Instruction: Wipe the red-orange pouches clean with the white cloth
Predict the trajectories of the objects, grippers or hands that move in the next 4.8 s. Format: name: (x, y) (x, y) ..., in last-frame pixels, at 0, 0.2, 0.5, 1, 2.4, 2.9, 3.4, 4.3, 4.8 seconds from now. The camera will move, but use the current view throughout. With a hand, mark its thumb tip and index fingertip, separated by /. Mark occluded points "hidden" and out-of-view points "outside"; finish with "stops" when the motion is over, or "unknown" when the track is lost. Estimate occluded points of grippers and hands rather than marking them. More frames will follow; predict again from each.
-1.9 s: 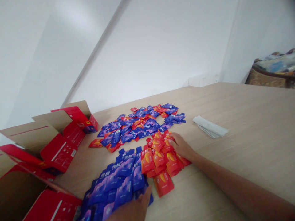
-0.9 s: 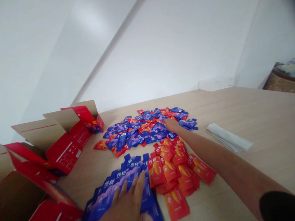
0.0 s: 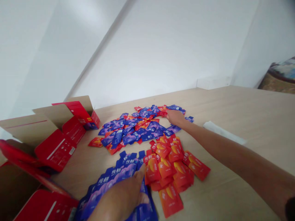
white cloth: (224, 133) (224, 133) (224, 133) (224, 133) (174, 160) (174, 167) (172, 170) (172, 165) (172, 167)
red-orange pouch: (164, 114) (170, 130) (170, 167) (170, 165) (171, 172) hidden hidden hidden hidden
left hand: (142, 200)/(144, 165) (148, 207)/(149, 168) outside/(163, 172) unknown
right hand: (167, 116)/(169, 115) (176, 132)/(177, 133) (172, 184)/(170, 167) (188, 170)/(183, 171) (177, 163)/(167, 157) (177, 167)/(168, 163) (176, 169)/(166, 165) (173, 165)/(168, 162) (174, 165)/(167, 163)

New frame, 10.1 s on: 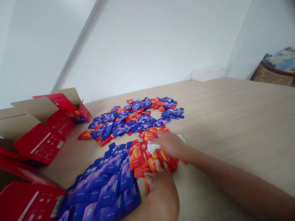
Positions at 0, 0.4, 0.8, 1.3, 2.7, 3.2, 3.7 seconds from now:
white cloth: (156, 147) (152, 148) (151, 161) (147, 161) (152, 149) (151, 152) (149, 159)
right hand: (159, 145)/(153, 144) (154, 149)/(150, 146) (154, 159)/(152, 157) (151, 157)/(148, 155) (158, 151)/(153, 147) (156, 151)/(152, 148) (155, 155)/(151, 152)

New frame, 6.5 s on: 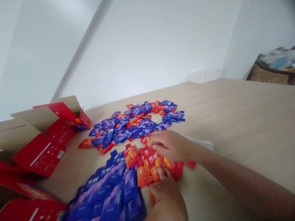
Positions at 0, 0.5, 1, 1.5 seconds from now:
white cloth: (198, 142) (186, 138) (155, 150) (154, 160)
left hand: (174, 178)/(167, 170) (163, 186)/(167, 172) (175, 182)/(167, 175) (174, 183)/(166, 172)
right hand: (156, 146)/(153, 150) (186, 136)/(178, 131) (158, 149)/(154, 151) (157, 156)/(155, 158)

